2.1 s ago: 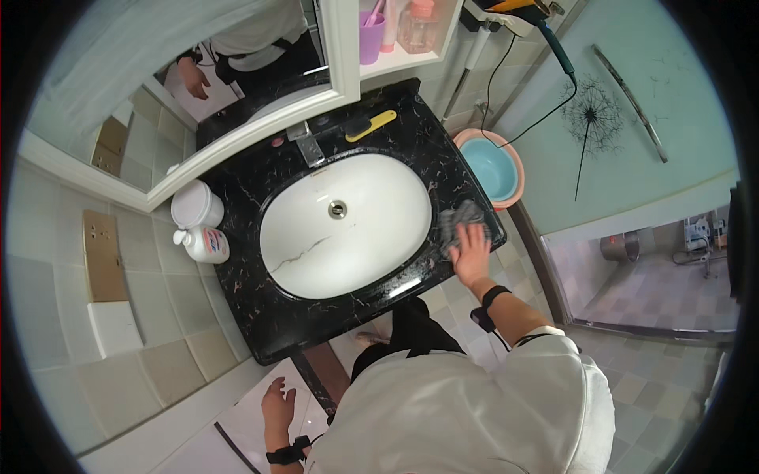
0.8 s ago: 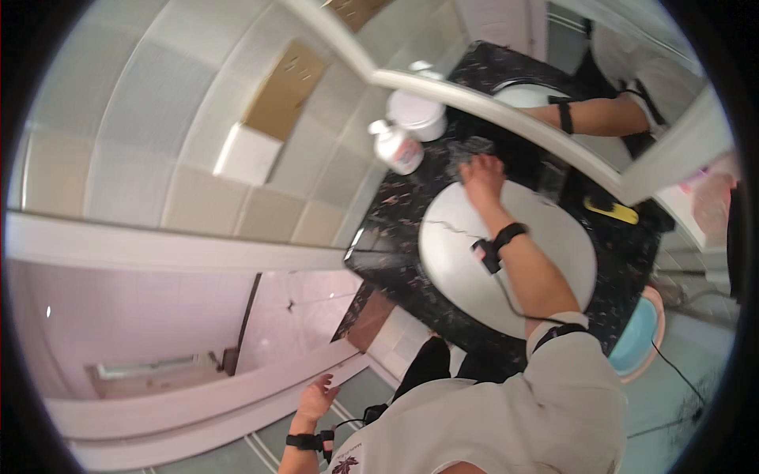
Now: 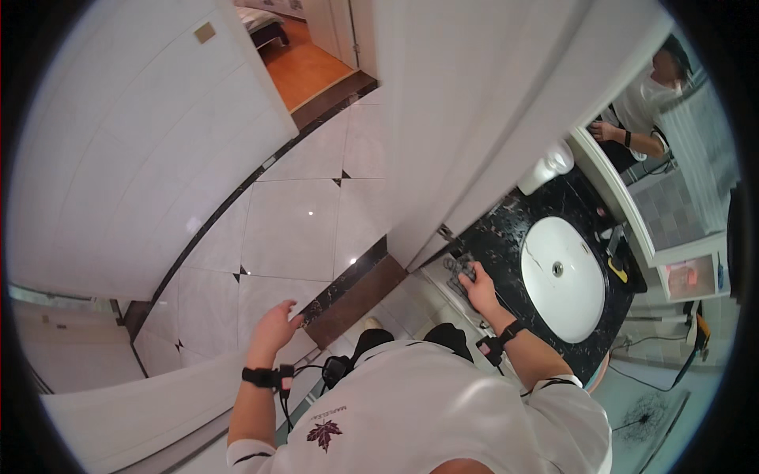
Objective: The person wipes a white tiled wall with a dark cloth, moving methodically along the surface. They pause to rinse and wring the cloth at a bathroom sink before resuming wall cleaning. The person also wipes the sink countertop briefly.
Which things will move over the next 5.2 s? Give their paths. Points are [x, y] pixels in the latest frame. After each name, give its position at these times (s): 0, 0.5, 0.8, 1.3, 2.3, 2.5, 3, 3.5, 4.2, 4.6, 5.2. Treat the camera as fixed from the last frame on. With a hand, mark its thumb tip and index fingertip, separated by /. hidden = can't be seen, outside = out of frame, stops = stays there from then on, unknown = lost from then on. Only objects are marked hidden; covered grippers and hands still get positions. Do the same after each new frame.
dark gray checkered cloth: [461, 274] [328, 232] [321, 246] [411, 293] [579, 280] [575, 292] [377, 256] [234, 193] [173, 152] [175, 137] [178, 99]
left hand: [302, 319]/[295, 301] [330, 229]/[331, 224] [312, 235]/[322, 232] [382, 311]/[387, 278] [568, 286]/[577, 268] [553, 306]/[564, 271] [377, 251]/[370, 226] [217, 184]/[223, 178] [175, 139]/[184, 129] [183, 127]/[176, 123] [175, 93]/[173, 87]
right hand: [459, 275]/[459, 265] [330, 233]/[340, 222] [333, 250]/[341, 222] [419, 313]/[410, 300] [576, 287]/[588, 270] [566, 305]/[572, 296] [389, 269]/[385, 241] [240, 179]/[246, 179] [171, 138]/[174, 145] [186, 129]/[182, 124] [185, 91]/[178, 98]

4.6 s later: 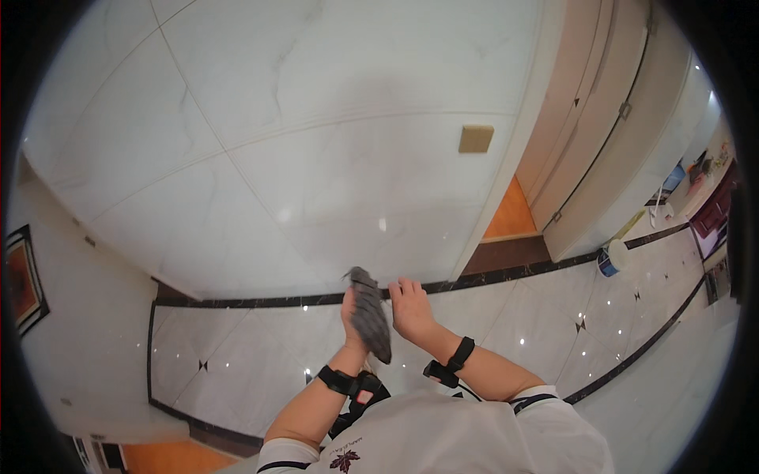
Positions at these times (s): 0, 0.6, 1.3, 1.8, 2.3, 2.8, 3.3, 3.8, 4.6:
dark gray checkered cloth: [370, 314] [403, 240] [355, 175] [514, 18] [329, 124] outside outside [516, 31] [472, 212]
left hand: [390, 305]/[381, 285] [402, 223]/[400, 199] [308, 229]/[307, 225] [238, 269]/[232, 266] [256, 243]/[253, 247] [235, 250]/[231, 258] [240, 279]/[235, 288] [265, 253]/[260, 258] [242, 287]/[238, 291]
right hand: [390, 303]/[386, 287] [416, 230]/[399, 227] [365, 184]/[352, 176] [483, 21]/[510, 13] [331, 139]/[325, 130] [297, 7]/outside outside [490, 30]/[517, 23] [474, 204]/[482, 209]

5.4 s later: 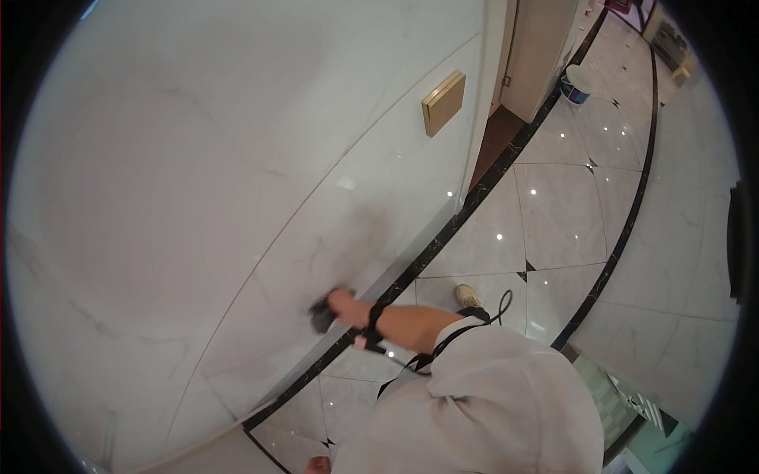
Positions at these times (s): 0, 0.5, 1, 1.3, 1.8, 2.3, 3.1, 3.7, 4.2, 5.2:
dark gray checkered cloth: [328, 310] [475, 165] [344, 340] [473, 284] [550, 380] hidden hidden [665, 356] hidden [664, 384]
right hand: [332, 315]/[333, 310] [477, 158]/[475, 154] [345, 335]/[336, 335] [467, 283]/[465, 276] [554, 375]/[554, 371] unknown

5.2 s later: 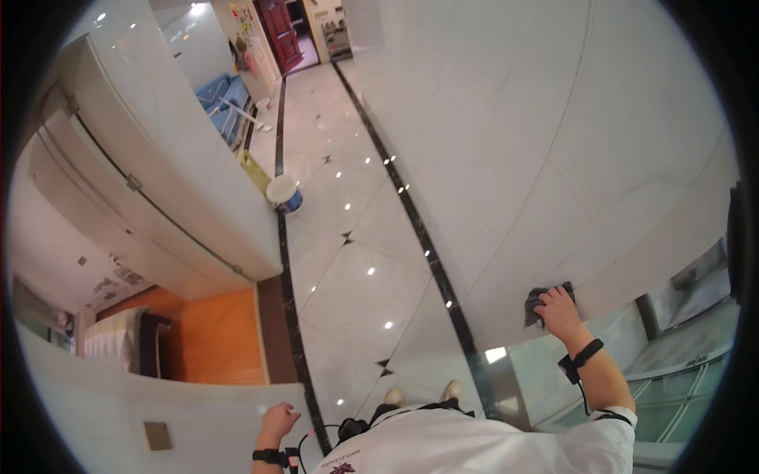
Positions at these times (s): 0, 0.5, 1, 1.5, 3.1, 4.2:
dark gray checkered cloth: [548, 305] hidden [635, 286] hidden [536, 334] [641, 276]
left hand: [299, 417]/[291, 411] [326, 370]/[319, 363] [324, 380]/[317, 374] [320, 405]/[310, 395] [328, 376]/[323, 374] [322, 369]/[316, 365]

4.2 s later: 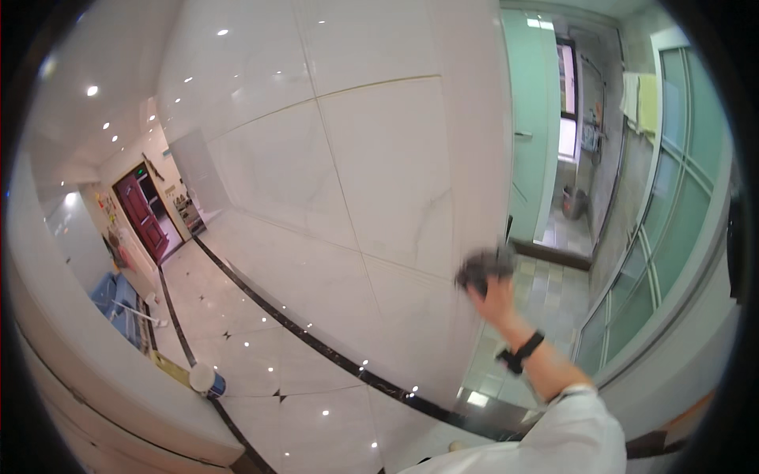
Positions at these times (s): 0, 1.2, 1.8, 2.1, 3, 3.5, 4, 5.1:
dark gray checkered cloth: [485, 270] [421, 81] [295, 104] [284, 147] [304, 212] [423, 105] [384, 86] [244, 112]
left hand: outside outside [265, 446]/[261, 445] [241, 445]/[239, 447] [234, 372]/[234, 369] [232, 369]/[229, 366] [237, 379]/[234, 378] [216, 386]/[215, 386]
right hand: [467, 290]/[478, 268] [390, 91]/[388, 54] [278, 119]/[273, 97] [274, 163]/[272, 154] [301, 230]/[295, 220] [416, 114]/[416, 94] [372, 83]/[376, 62] [239, 117]/[234, 99]

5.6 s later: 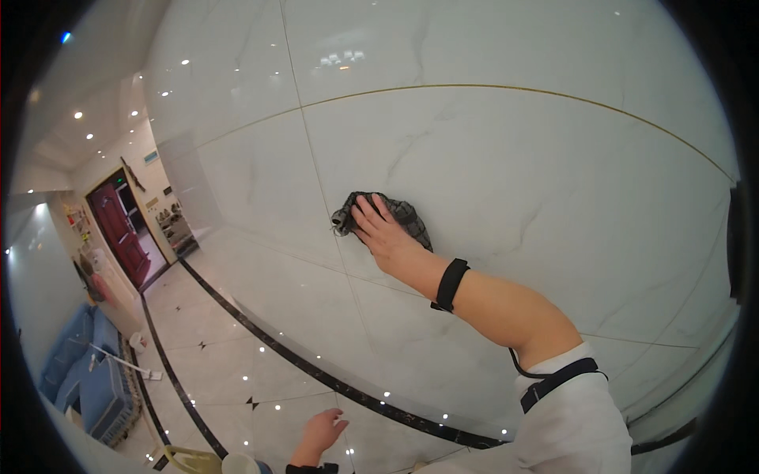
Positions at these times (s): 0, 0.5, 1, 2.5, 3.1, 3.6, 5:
dark gray checkered cloth: [382, 222] [487, 143] [449, 145] [369, 165] [407, 299] hidden [611, 231]
left hand: [347, 424]/[339, 415] [262, 452]/[255, 445] [244, 432]/[239, 426] [268, 444]/[262, 437] outside [262, 458]/[256, 454] [272, 441]/[268, 433]
right hand: [373, 241]/[358, 224] [449, 152]/[463, 115] [417, 163]/[426, 127] [354, 186]/[343, 159] [406, 314]/[397, 304] unknown

